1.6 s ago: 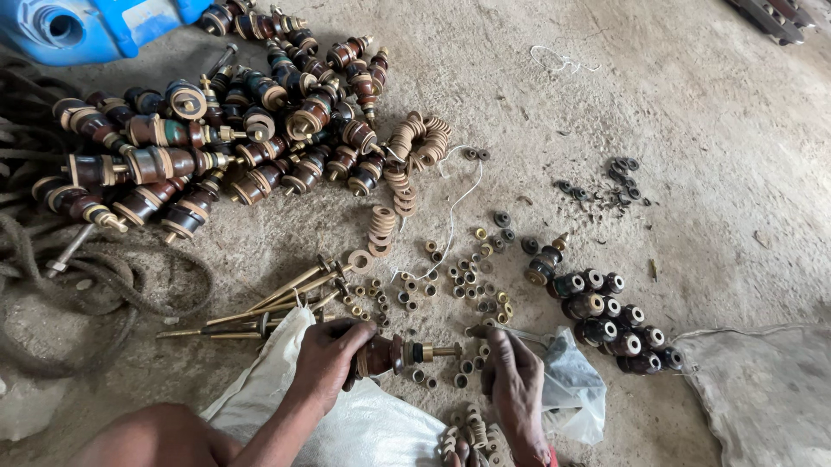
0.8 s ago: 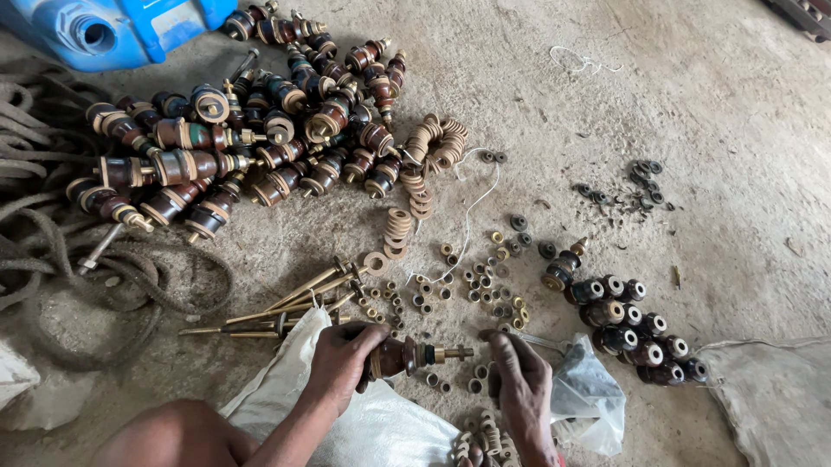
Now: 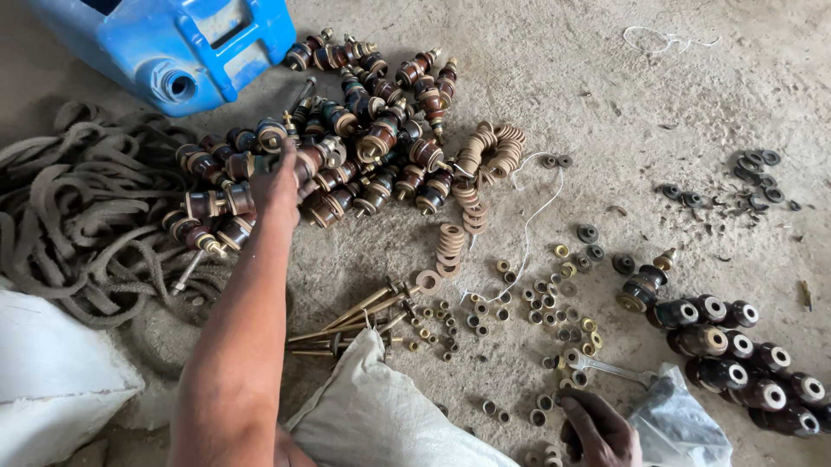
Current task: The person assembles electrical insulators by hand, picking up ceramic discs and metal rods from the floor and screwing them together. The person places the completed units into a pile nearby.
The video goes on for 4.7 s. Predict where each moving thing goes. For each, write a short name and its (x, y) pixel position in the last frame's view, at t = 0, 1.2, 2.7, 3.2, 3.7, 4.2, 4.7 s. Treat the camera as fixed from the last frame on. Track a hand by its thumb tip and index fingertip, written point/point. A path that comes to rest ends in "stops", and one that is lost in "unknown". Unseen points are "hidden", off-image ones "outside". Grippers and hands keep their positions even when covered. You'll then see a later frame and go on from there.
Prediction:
brass threaded rod: hidden (447, 411) (462, 354) (465, 362) (468, 373) (472, 386) (434, 338)
short dark ceramic insulator piece: hidden hidden hidden outside (825, 466) (544, 411) (417, 358)
brown glazed ceramic insulator body: hidden hidden hidden outside outside (607, 410) (515, 252)
tan cork washer: hidden hidden (559, 349) (515, 365) (475, 379) (440, 392) hidden
tan cork washer: hidden hidden hidden hidden hidden (497, 254) (464, 227)
left hand: (289, 144)/(280, 156) (439, 366)/(424, 385) (444, 343)/(441, 373) unknown
right hand: (570, 402)/(563, 391) (500, 425)/(498, 410) (539, 389)/(552, 337) (830, 427)/outside outside (568, 429)/(581, 370) (490, 229)/(487, 220)

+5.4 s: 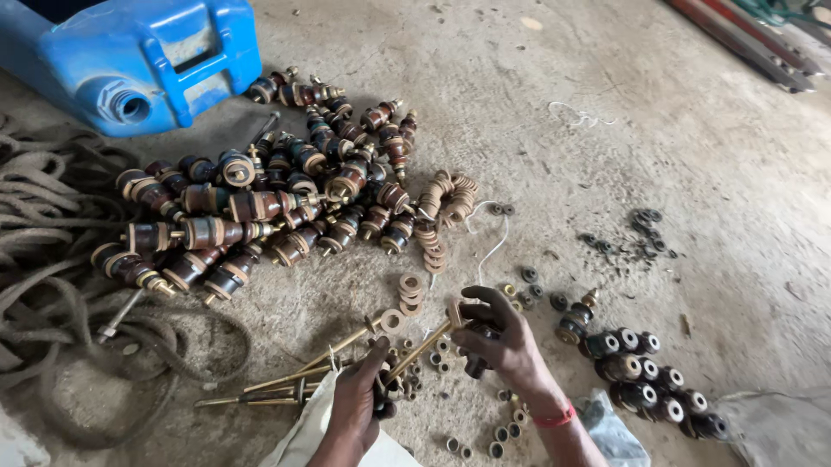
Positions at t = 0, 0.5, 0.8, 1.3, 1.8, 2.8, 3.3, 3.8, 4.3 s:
brass threaded rod: (415, 353) (461, 403) (465, 417) (447, 391) (434, 361) (497, 443) outside outside (477, 432)
short dark ceramic insulator piece: (382, 393) (419, 431) (419, 447) (399, 440) (393, 428) (425, 465) outside outside (412, 461)
brown glazed ceramic insulator body: (480, 348) (587, 389) (570, 426) (429, 423) (414, 392) (461, 452) outside outside (442, 445)
tan cork washer: (456, 313) (432, 426) (433, 443) (416, 427) (402, 414) (440, 462) outside outside (424, 457)
small tan washer: hidden hidden hidden hidden hidden (534, 439) outside outside (465, 437)
left hand: (382, 343)/(391, 364) (405, 383)/(436, 401) (413, 391)/(441, 419) (402, 393)/(422, 407) (389, 386)/(409, 386) (453, 429)/(454, 436) outside outside (433, 427)/(432, 433)
right hand: (462, 334)/(462, 301) (590, 383)/(583, 330) (541, 429)/(560, 369) (452, 433)/(436, 387) (566, 408)/(564, 401) (547, 460)/(542, 436) outside outside (550, 370)/(547, 362)

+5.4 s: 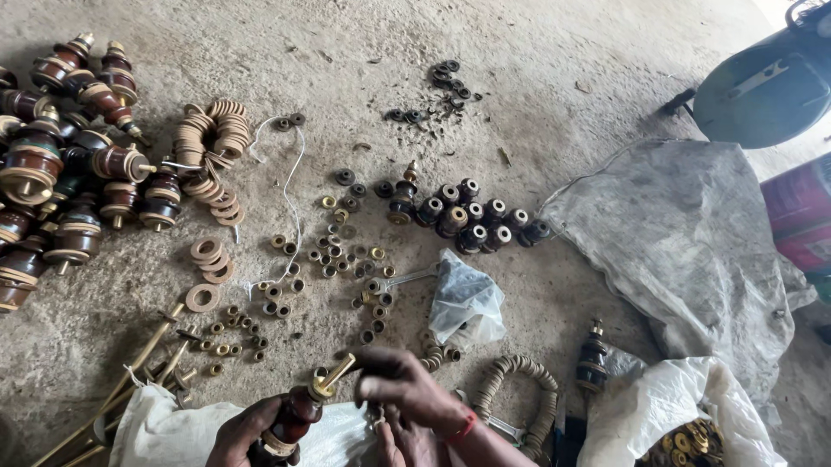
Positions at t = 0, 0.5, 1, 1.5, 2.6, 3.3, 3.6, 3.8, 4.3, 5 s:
brass threaded rod: (331, 377) (351, 400) (341, 400) (359, 434) (279, 346) (238, 335) (242, 339) (243, 335) (278, 343) (303, 373)
short dark ceramic insulator piece: (273, 451) (263, 460) (241, 466) outside (212, 429) (179, 433) (168, 436) (167, 425) (190, 432) (204, 454)
brown glazed ceramic insulator body: (297, 414) (300, 433) (289, 431) (301, 461) (242, 390) (212, 389) (203, 394) (201, 387) (229, 392) (248, 415)
tan cork washer: (279, 442) (281, 453) (267, 452) outside (235, 413) (207, 416) (200, 422) (198, 414) (218, 415) (231, 434)
brass cap: (318, 389) (332, 410) (323, 410) (332, 444) (266, 364) (235, 361) (230, 366) (228, 357) (258, 365) (280, 391)
black rubber bush: hidden (460, 343) (368, 386) (352, 437) (270, 358) (240, 350) (234, 356) (233, 350) (265, 357) (289, 384)
brass collar: hidden hidden hidden hidden (313, 300) (233, 326) (235, 349) (239, 341) (272, 350) (297, 379)
brass nut: hidden hidden hidden hidden hidden hidden hidden hidden (300, 322) (325, 357)
left hand: (270, 415)/(295, 401) (273, 430)/(280, 405) (264, 413)/(283, 418) (281, 433)/(287, 433) (211, 390)/(231, 387) (173, 399)/(206, 387) (170, 399)/(196, 388) (167, 396)/(189, 380) (193, 393)/(215, 383) (225, 400)/(238, 397)
right hand: (371, 375)/(357, 366) (445, 343)/(446, 338) (375, 403)/(368, 373) (355, 449)/(347, 417) (316, 294)/(311, 299) (246, 329)/(236, 317) (244, 359)/(238, 352) (266, 368)/(271, 367) (307, 335)/(300, 330) (330, 359)/(324, 352)

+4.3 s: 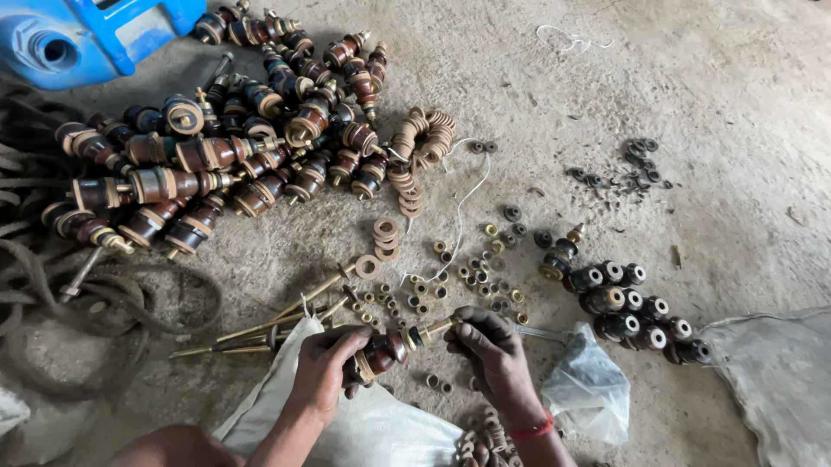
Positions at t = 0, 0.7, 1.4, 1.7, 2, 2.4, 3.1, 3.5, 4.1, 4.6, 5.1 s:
brass threaded rod: (431, 330) (448, 368) (454, 368) (452, 374) (453, 371) (451, 367) hidden hidden hidden hidden hidden
short dark ceramic insulator piece: (356, 368) (365, 392) (371, 391) (371, 395) (371, 392) (371, 390) (174, 112) (206, 133) stops
brown glazed ceramic insulator body: (386, 352) (398, 378) (406, 379) (406, 382) (406, 379) (404, 378) (200, 114) (228, 128) stops
tan cork washer: (365, 365) (374, 386) (382, 387) (382, 390) (380, 387) (380, 387) hidden hidden hidden hidden hidden
brass cap: (408, 340) (422, 372) (429, 372) (430, 376) (428, 374) (426, 371) hidden hidden hidden hidden hidden
black rubber bush: (415, 336) (431, 371) (439, 371) (439, 375) (437, 373) (436, 369) hidden hidden hidden hidden hidden
brass collar: (423, 333) (439, 370) (447, 370) (447, 374) (447, 372) (445, 367) hidden hidden hidden hidden hidden
brass nut: (456, 322) (471, 364) (477, 364) (477, 371) (475, 369) (466, 364) hidden hidden hidden hidden hidden
brass threaded rod: hidden hidden hidden hidden hidden (306, 296) (306, 296) (341, 278) (450, 437) (353, 291) (377, 304)
tan cork washer: hidden hidden hidden hidden hidden hidden hidden (383, 229) (383, 229) (393, 236) (409, 269)
left hand: (357, 337)/(370, 336) (382, 356)/(387, 358) (387, 359)/(394, 360) (387, 360)/(394, 361) (383, 361)/(391, 360) (384, 356)/(393, 357) (190, 116)/(161, 105) (327, 284)/(339, 253) (388, 391)/(370, 397) (335, 315)/(334, 324) (350, 318)/(350, 332)
right hand: (458, 336)/(452, 328) (477, 369)/(470, 359) (502, 362)/(488, 342) (494, 368)/(484, 344) (490, 369)/(481, 346) (488, 354)/(477, 338) (497, 369)/(489, 359) (529, 382)/(520, 373) (446, 428)/(435, 422) (395, 242)/(389, 228) (425, 275)/(421, 260)

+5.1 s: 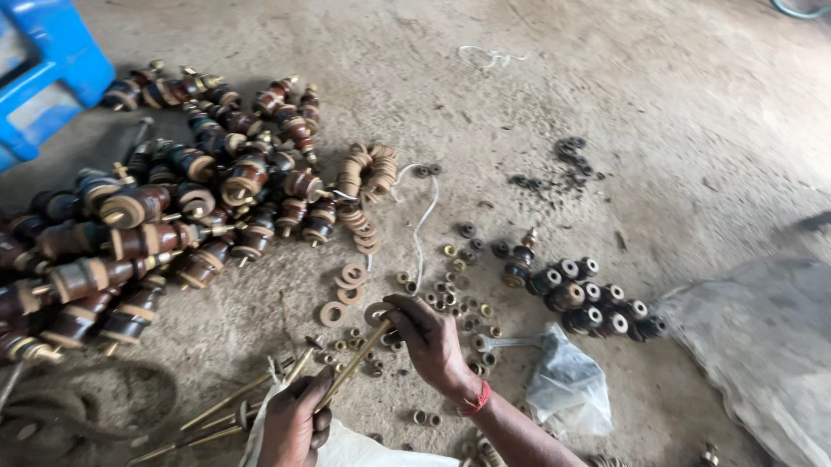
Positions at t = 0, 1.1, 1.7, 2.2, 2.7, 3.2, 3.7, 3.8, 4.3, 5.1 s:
brass threaded rod: (353, 365) hidden (455, 458) (339, 428) (290, 355) (367, 432) outside outside outside (407, 378)
tan cork washer: (379, 314) hidden (368, 463) hidden hidden hidden hidden hidden hidden hidden
short dark ceramic insulator piece: hidden (620, 339) (492, 422) (332, 442) (314, 407) (355, 424) (376, 462) (370, 454) outside (332, 445)
brown glazed ceramic insulator body: hidden (640, 344) (530, 412) (423, 280) (429, 321) (437, 383) (507, 401) (504, 419) (398, 451) (355, 399)
tan cork washer: hidden hidden hidden (358, 289) (360, 282) (387, 376) (387, 445) (382, 438) (382, 455) (339, 426)
right hand: (396, 318)/(389, 304) (609, 338)/(632, 322) (501, 449)/(498, 388) (397, 265)/(394, 259) (358, 292)/(358, 280) (401, 404)/(388, 334) (512, 366)/(520, 293) (486, 404)/(513, 336) (432, 441)/(419, 357) (509, 360)/(512, 353)

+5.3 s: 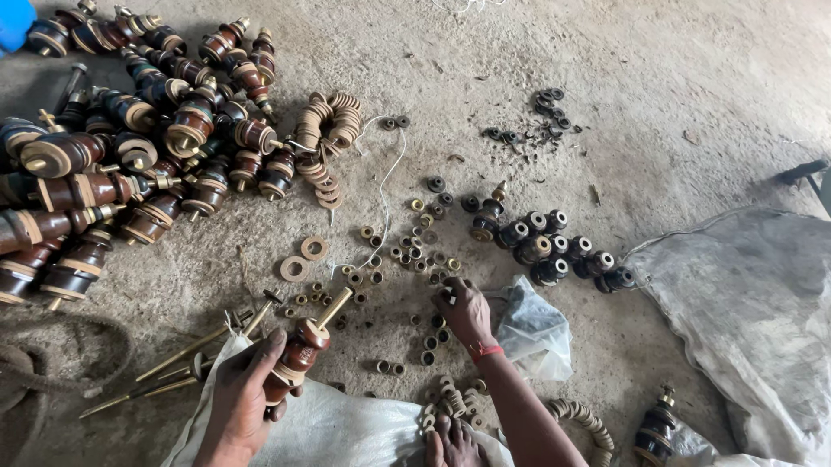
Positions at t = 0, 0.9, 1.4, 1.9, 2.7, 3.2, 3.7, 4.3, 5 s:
brass threaded rod: (330, 311) (369, 329) (385, 363) (385, 399) (359, 332) (365, 332) (377, 351) (387, 371) (401, 370)
short dark ceramic insulator piece: (275, 387) (296, 385) (311, 408) (307, 412) (295, 388) (304, 385) (311, 410) (317, 413) (323, 418)
brown glazed ceramic insulator body: (303, 348) (332, 355) (346, 384) (345, 406) (327, 360) (333, 358) (343, 378) (350, 399) (359, 394)
tan cork washer: (287, 372) (312, 379) (325, 402) (318, 401) (306, 382) (314, 380) (322, 402) (325, 420) (334, 414)
small tan washer: hidden (471, 374) (409, 350) (412, 392) (347, 345) (353, 342) (362, 363) hidden hidden
brass cap: hidden hidden hidden hidden hidden (436, 254) (399, 340) (368, 384) (381, 377)
left hand: (274, 339)/(294, 347) (324, 353)/(332, 358) (341, 378)/(348, 377) (345, 414)/(339, 405) (314, 357)/(319, 362) (319, 349)/(329, 358) (327, 366)/(341, 375) (330, 384)/(347, 388) (345, 380)/(358, 396)
right hand: (436, 295)/(446, 284) (476, 380)/(475, 366) (428, 350)/(429, 350) (414, 403)/(409, 379) (468, 300)/(465, 293) (439, 261)/(438, 255) (405, 328)/(396, 324) (442, 367)/(426, 364) (506, 350)/(506, 346)

